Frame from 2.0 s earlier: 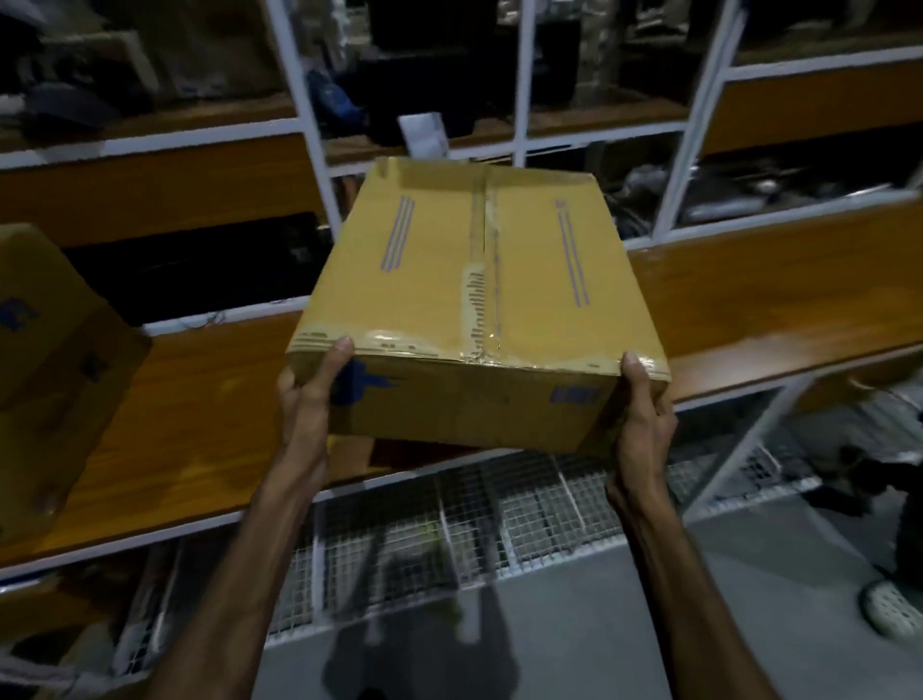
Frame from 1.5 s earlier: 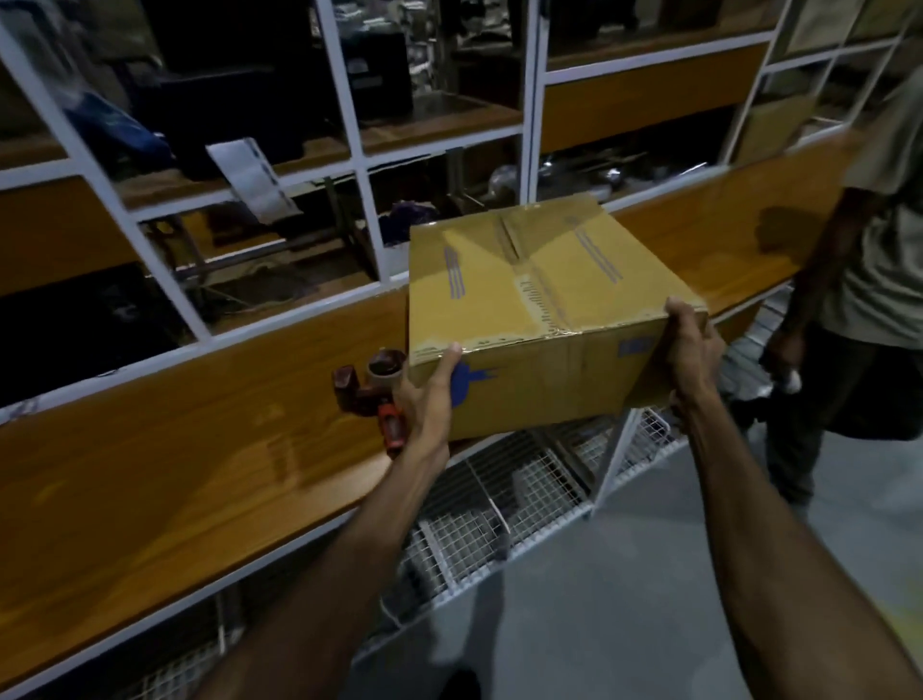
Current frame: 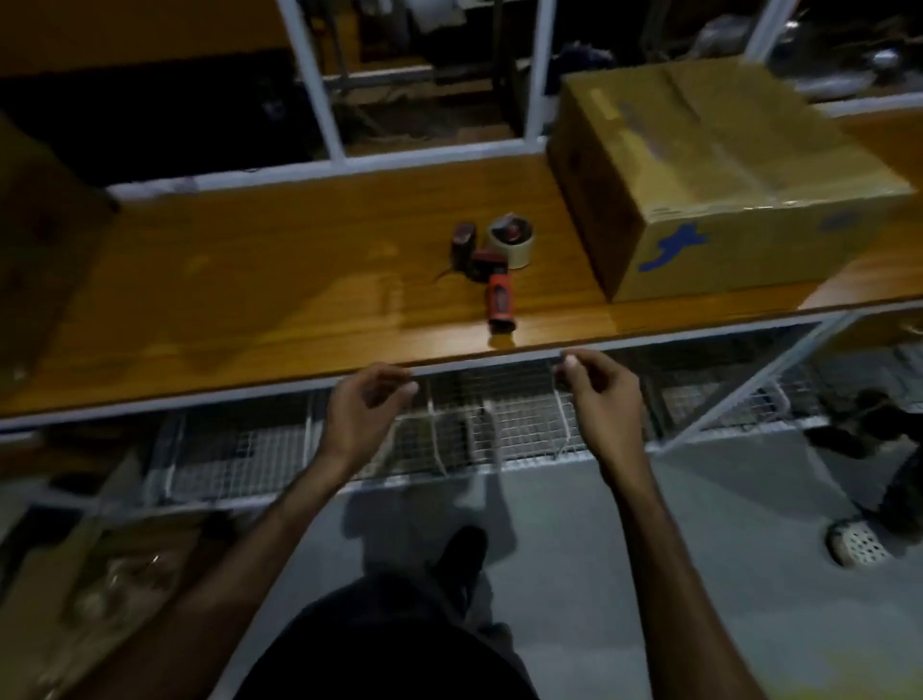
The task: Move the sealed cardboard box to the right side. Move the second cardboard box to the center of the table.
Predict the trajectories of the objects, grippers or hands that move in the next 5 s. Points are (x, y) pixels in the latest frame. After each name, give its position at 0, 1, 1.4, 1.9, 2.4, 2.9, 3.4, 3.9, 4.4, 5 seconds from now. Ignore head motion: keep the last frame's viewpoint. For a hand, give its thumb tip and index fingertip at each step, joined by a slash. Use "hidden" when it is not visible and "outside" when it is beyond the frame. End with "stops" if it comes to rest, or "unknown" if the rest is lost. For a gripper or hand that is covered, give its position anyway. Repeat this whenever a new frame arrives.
Flipkart cardboard box: (32, 217) (32, 217) (32, 217) outside outside outside (199, 257) (234, 252) (210, 244) (186, 240)
left hand: (414, 389)/(412, 382) outside outside outside outside outside (57, 295)/(71, 321) (113, 319)/(103, 336) (70, 281)/(80, 299) (81, 290)/(81, 272)
right hand: (568, 360)/(556, 360) outside outside outside outside outside/(96, 222) (291, 301)/(336, 242) (332, 301)/(365, 245) (258, 341)/(300, 285) (311, 177)/(351, 170)

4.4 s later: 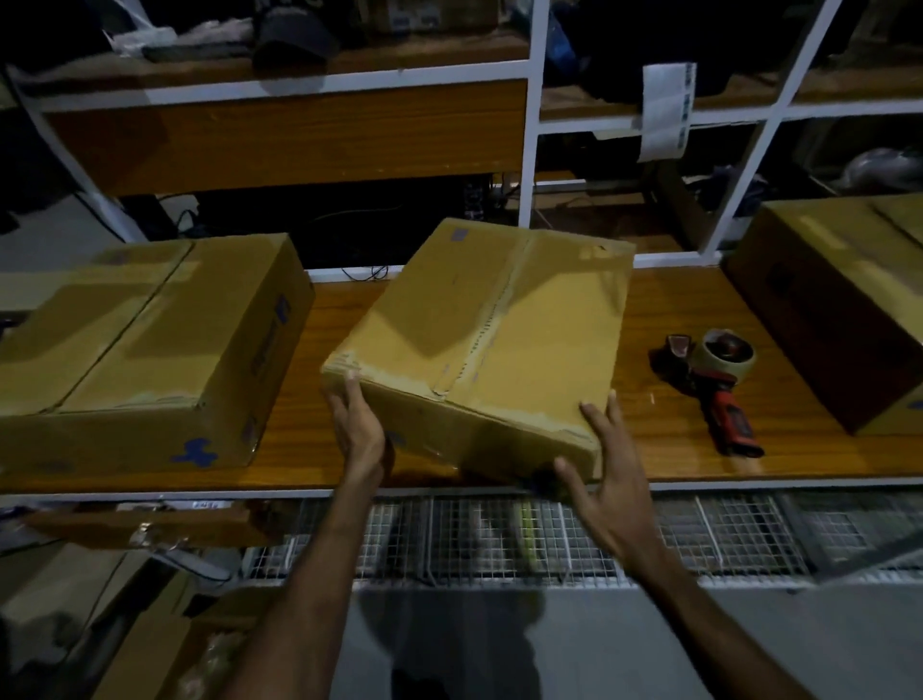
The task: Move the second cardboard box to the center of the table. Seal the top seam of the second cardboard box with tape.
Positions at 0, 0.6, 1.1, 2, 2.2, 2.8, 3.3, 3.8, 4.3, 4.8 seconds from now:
Flipkart cardboard box: (487, 349) (444, 339) (466, 348) (474, 339) stops
red tape dispenser with tape roll: (712, 377) (712, 377) (712, 377) (712, 372) (718, 364) (777, 232) (725, 216) (479, 215) (412, 228) (402, 242)
left hand: (350, 372)/(332, 383) (358, 381)/(345, 360) (345, 346)/(351, 334) (626, 343)/(613, 315) (673, 332)/(661, 309) (695, 272)/(720, 301) (647, 283)/(652, 289) (418, 278)/(425, 275) (288, 297)/(287, 299) (310, 329)/(301, 331)
right hand: (556, 457)/(582, 399) (569, 290)/(594, 283) (603, 367)/(643, 355) (706, 390)/(714, 374) (713, 384)/(720, 364) (758, 282)/(771, 258) (705, 272)/(720, 247) (516, 264)/(503, 238) (449, 264)/(440, 253) (435, 275)/(432, 258)

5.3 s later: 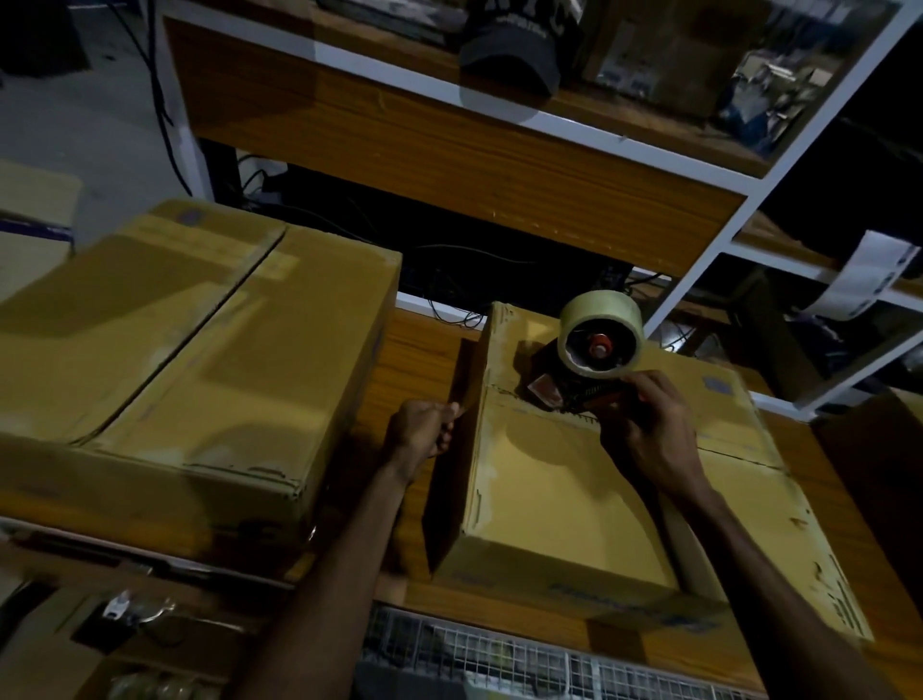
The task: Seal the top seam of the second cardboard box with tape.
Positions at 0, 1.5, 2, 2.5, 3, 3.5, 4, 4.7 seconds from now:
Flipkart cardboard box: (635, 469) (671, 486) (631, 482) (685, 498) (671, 506) (671, 499) (718, 511) (760, 501)
red tape dispenser with tape roll: (587, 358) (615, 375) (731, 410) (748, 423) (739, 421) (864, 448) (859, 469) (879, 478)
left hand: (454, 410)/(457, 419) (481, 402)/(476, 378) (455, 404)/(458, 384) (498, 418)/(516, 370) (503, 411)/(506, 369) (508, 408)/(506, 370) (613, 450)/(609, 414) (818, 523)/(789, 457)
right hand: (615, 406)/(611, 380) (637, 405)/(618, 379) (771, 447)/(732, 415) (794, 453)/(741, 415) (766, 453)/(747, 417) (907, 487)/(859, 452) (876, 510)/(868, 485) (899, 525)/(866, 495)

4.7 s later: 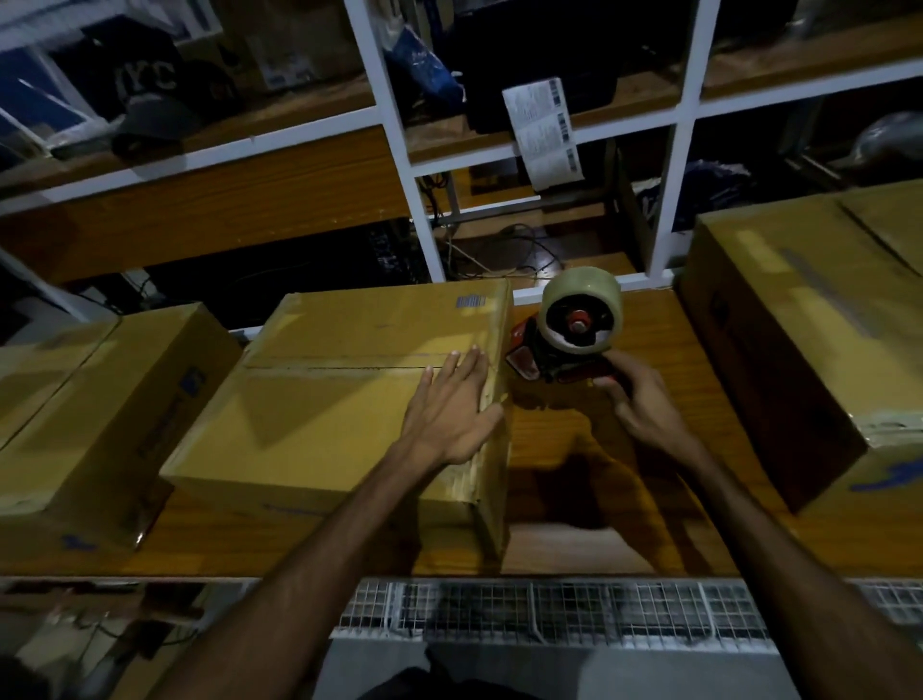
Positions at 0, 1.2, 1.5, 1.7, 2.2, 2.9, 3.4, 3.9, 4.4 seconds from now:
Flipkart cardboard box: (361, 404) (349, 391) (349, 387) (352, 383) (358, 382) (361, 381) (367, 382) (365, 381) (357, 380)
red tape dispenser with tape roll: (571, 332) (547, 367) (613, 362) (632, 367) (631, 375) stops
left hand: (498, 400)/(481, 346) (470, 398)/(464, 345) (470, 398)/(462, 344) (471, 397)/(463, 343) (472, 397)/(465, 344) (473, 398)/(466, 345) (472, 398)/(465, 345) (469, 383)/(467, 346) (386, 372)/(391, 344)
right hand: (596, 371)/(589, 351) (582, 417)/(569, 366) (613, 377)/(621, 368) (628, 391)/(628, 376) (505, 378)/(514, 358) (495, 387)/(497, 402) (510, 390)/(502, 395) (479, 388)/(487, 386) (448, 380)/(469, 349)

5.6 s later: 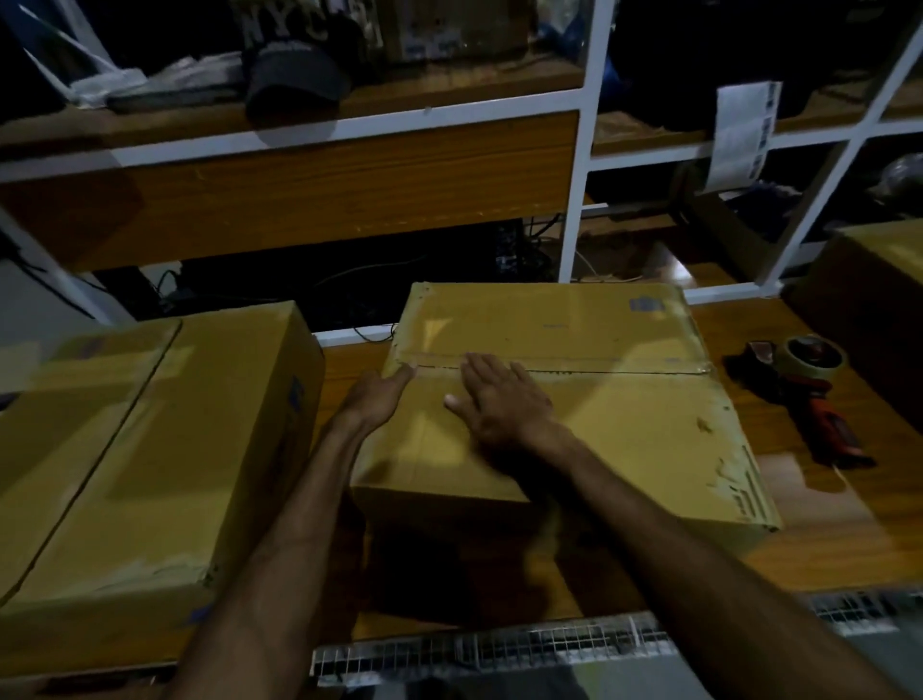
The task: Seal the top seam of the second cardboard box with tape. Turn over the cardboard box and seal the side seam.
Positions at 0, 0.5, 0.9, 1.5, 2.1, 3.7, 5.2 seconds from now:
Flipkart cardboard box: (555, 411) (544, 412) (555, 414) (526, 407) (552, 445) (548, 412) (548, 412)
red tape dispenser with tape roll: (800, 385) (800, 385) (800, 385) (800, 385) (800, 385) (782, 376) (674, 269)
left hand: (418, 357)/(404, 384) (419, 360)/(423, 383) (438, 381)/(409, 374) (758, 476)/(718, 406) (546, 615)/(568, 553) (727, 417)/(710, 395) (636, 350)/(633, 337)
right hand: (450, 395)/(465, 358) (673, 384)/(682, 376) (683, 380)/(682, 395) (660, 302)/(674, 319) (765, 497)/(751, 471) (795, 389)/(787, 380) (685, 346)/(690, 311)

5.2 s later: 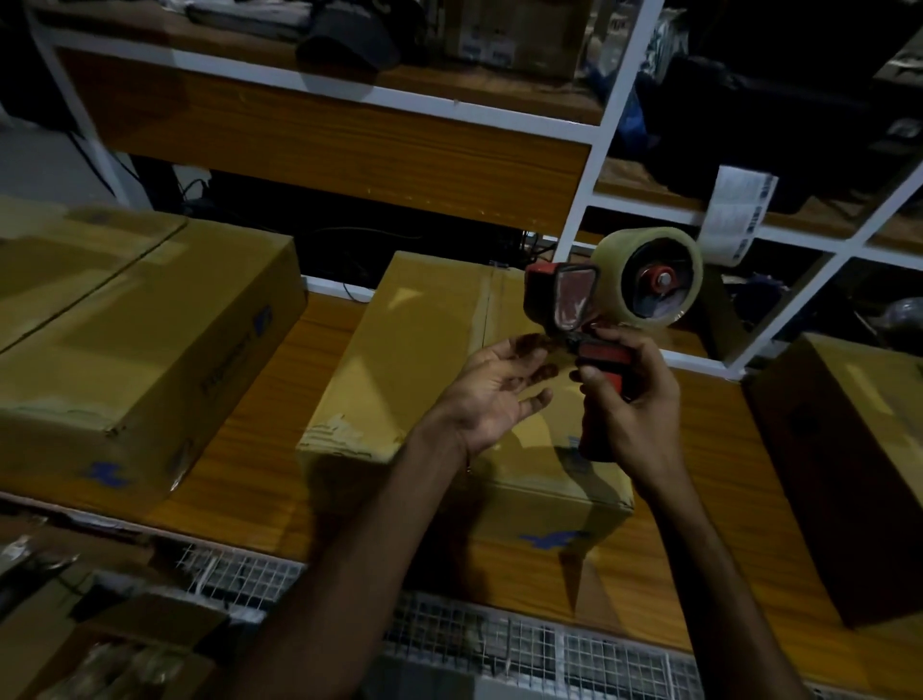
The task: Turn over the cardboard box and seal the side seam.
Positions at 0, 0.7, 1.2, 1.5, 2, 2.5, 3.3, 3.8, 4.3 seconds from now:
red tape dispenser with tape roll: (611, 303) (548, 308) (443, 344) (388, 365) (346, 381) (336, 384) (381, 398) (376, 398) (453, 411)
left hand: (547, 359)/(547, 346) (463, 406)/(485, 385) (351, 409)/(352, 409) (313, 413)/(323, 408) (236, 421)/(257, 414) (275, 442)/(277, 440) (311, 482)/(295, 486) (336, 466)/(327, 426) (313, 460)/(316, 433)
right hand: (587, 367)/(599, 336) (554, 369)/(554, 345) (461, 406)/(457, 381) (423, 416)/(414, 389) (416, 434)/(391, 400) (408, 431)/(376, 397) (441, 445)/(429, 408) (436, 445)/(430, 406) (507, 446)/(499, 405)

